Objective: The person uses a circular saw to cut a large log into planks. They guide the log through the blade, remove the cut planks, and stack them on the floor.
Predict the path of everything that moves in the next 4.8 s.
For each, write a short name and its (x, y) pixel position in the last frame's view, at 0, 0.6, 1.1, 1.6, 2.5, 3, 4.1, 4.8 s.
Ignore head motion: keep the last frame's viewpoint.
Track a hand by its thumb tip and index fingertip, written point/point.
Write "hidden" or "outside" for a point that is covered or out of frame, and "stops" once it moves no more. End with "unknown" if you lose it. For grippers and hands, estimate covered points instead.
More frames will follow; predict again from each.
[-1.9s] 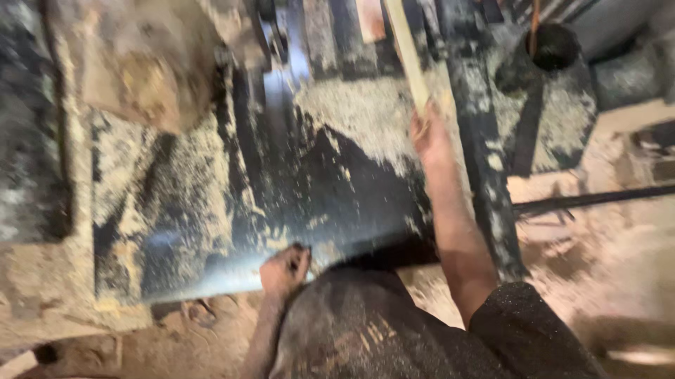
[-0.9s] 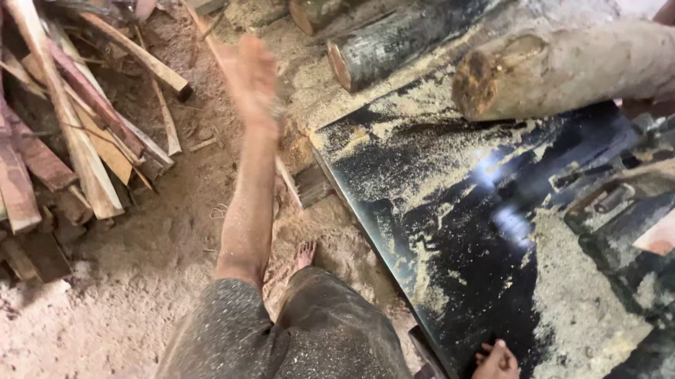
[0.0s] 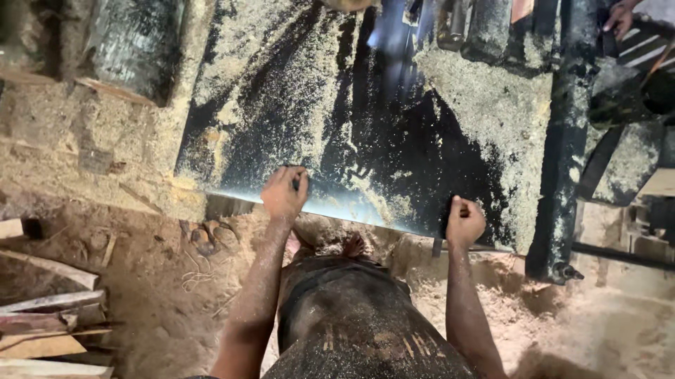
saw blade guide with wooden guard: hidden hidden outside outside outside outside outside (459, 4)
left hand: (304, 173)/(301, 172) (303, 175)/(301, 173) (397, 24)/(390, 14) unknown
right hand: (456, 197)/(458, 201) (456, 191)/(457, 197) outside/(428, 1) outside (525, 19)/(472, 36) outside outside (420, 140)/(419, 140)

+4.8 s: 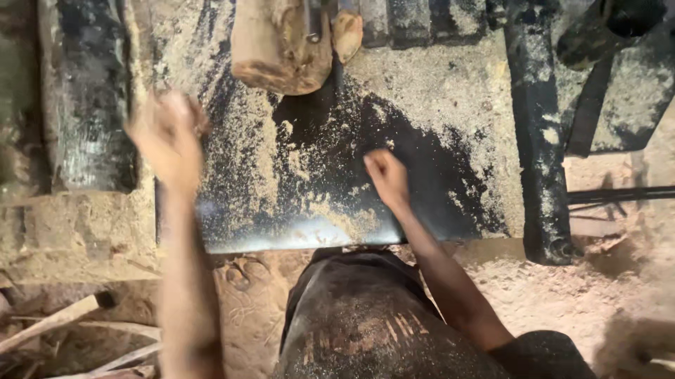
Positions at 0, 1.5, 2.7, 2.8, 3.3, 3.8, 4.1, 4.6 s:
large tan log: (280, 37) (280, 37) (280, 37) (273, 106) (296, 112) (303, 122) (303, 129) (301, 145)
small wood chip: (347, 35) (353, 50) hidden hidden hidden hidden hidden hidden
left hand: (168, 107)/(195, 132) (286, 205)/(280, 216) (177, 144)/(195, 133) (218, 133)/(238, 130) (240, 133)/(261, 139) (239, 143)/(256, 139) (238, 154)/(256, 154) (236, 168)/(253, 165)
right hand: (366, 157)/(369, 156) (357, 69)/(358, 72) (327, 136)/(325, 138) (327, 134)/(322, 137) (337, 130)/(315, 141) (337, 146)/(325, 154) (337, 158)/(323, 164) (335, 173)/(328, 181)

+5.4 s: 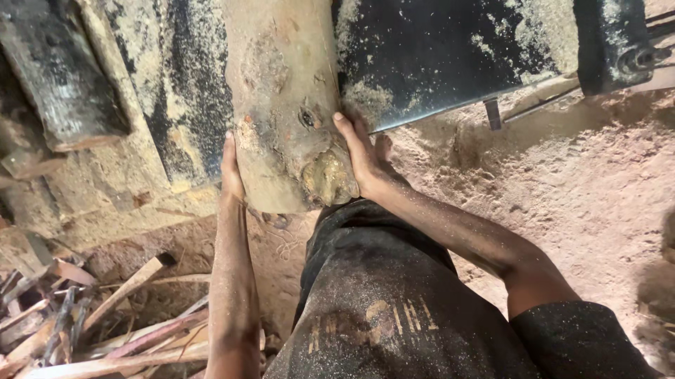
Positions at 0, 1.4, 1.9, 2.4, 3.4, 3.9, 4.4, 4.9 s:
large tan log: (285, 100) (306, 131) (269, 109) (278, 109) (160, 52) outside outside outside
wide bark-backed wood slab: hidden outside outside outside outside outside outside (369, 29)
left hand: (227, 136)/(245, 128) (275, 187)/(296, 177) (283, 186)/(301, 175) (329, 162)/(356, 154) (212, 175)/(238, 166) (134, 28)/outside (243, 97)/(204, 77) (283, 119)/(283, 110)
right hand: (340, 118)/(349, 107) (369, 177)/(377, 165) (345, 242)/(363, 168) (381, 200)/(388, 147) (266, 171)/(251, 139) (282, 34)/(287, 9) (393, 118)/(415, 62) (463, 137)/(462, 145)

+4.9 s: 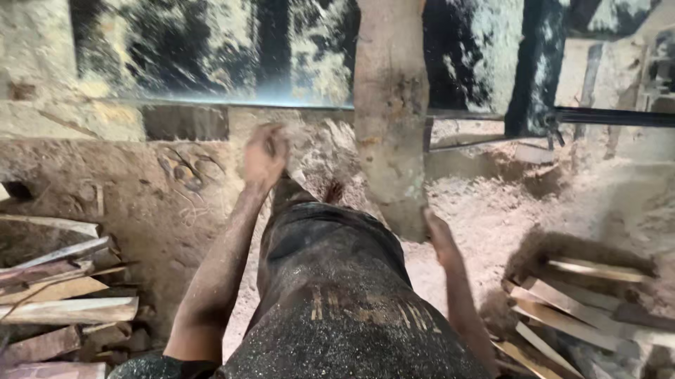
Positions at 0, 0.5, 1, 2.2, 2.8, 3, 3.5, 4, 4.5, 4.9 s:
wide bark-backed wood slab: (391, 95) (355, 88) outside outside stops
left hand: (281, 140)/(280, 129) (362, 149)/(354, 133) (196, 37)/(204, 30) (275, 5)/outside (222, 50)/(201, 26) (193, 42)/(159, 17) (236, 41)/(204, 21) (237, 33)/(210, 16) (218, 51)/(193, 31) (207, 45)/(183, 25)
right hand: (430, 210)/(420, 214) (418, 211)/(405, 217) (317, 119)/(320, 112) (333, 87)/(349, 56) (352, 106)/(389, 68) (346, 79)/(391, 28) (292, 59)/outside (368, 27)/(369, 20) (380, 33)/(381, 25) (380, 28)/(381, 22)

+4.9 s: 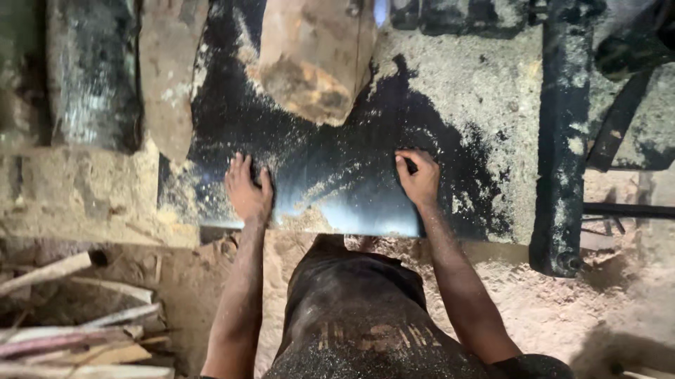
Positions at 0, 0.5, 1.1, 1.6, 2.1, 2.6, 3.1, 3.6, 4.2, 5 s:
large tan log: (316, 53) (316, 53) (335, 70) (327, 93) (321, 113) (319, 127) (316, 140) (312, 149) (320, 166) (322, 180)
narrow wood slab with jagged end: hidden (374, 80) (380, 92) (370, 103) (365, 117) (364, 128) (363, 136) (362, 143) (370, 159) (369, 171)
left hand: (263, 172)/(247, 158) (243, 89)/(245, 77) (333, 55)/(278, 21) (321, 85)/(275, 51) (316, 104)/(274, 72) (314, 114)/(273, 82) (310, 118)/(271, 86) (308, 120)/(273, 88) (279, 140)/(268, 131) (268, 193)/(297, 185)
right hand: (399, 158)/(400, 153) (394, 100)/(392, 92) (378, 75)/(384, 73) (369, 102)/(375, 94) (365, 123)/(369, 112) (364, 132)/(367, 121) (363, 137)/(367, 127) (363, 141)/(367, 131) (370, 151)/(374, 143) (366, 172)/(370, 163)

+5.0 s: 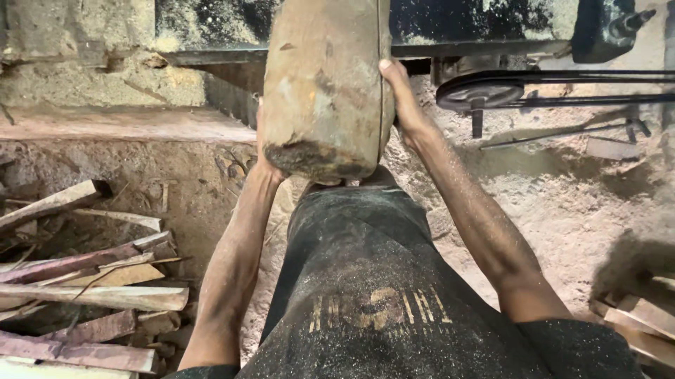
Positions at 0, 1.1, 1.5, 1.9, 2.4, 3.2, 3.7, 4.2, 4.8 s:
large tan log: (327, 84) (307, 115) (291, 124) (294, 143) (276, 110) (295, 3) (220, 43) stops
narrow wood slab with jagged end: (386, 68) (407, 81) (403, 93) (408, 104) (412, 93) (455, 122) (423, 171) (457, 61) outside
left hand: (262, 103)/(297, 92) (248, 220)/(266, 182) (342, 270)/(281, 221) (355, 310)/(319, 263) (350, 281)/(309, 230) (345, 66)/outside (436, 210)/(425, 191) (428, 257)/(417, 175) (30, 95)/(40, 19)
right hand: (384, 63)/(387, 57) (478, 174)/(478, 173) (453, 188)/(465, 184) (469, 211)/(472, 213) (485, 255)/(483, 251) (508, 272)/(511, 283) (496, 301)/(498, 299) (494, 276)/(501, 275) (191, 67)/(192, 68)

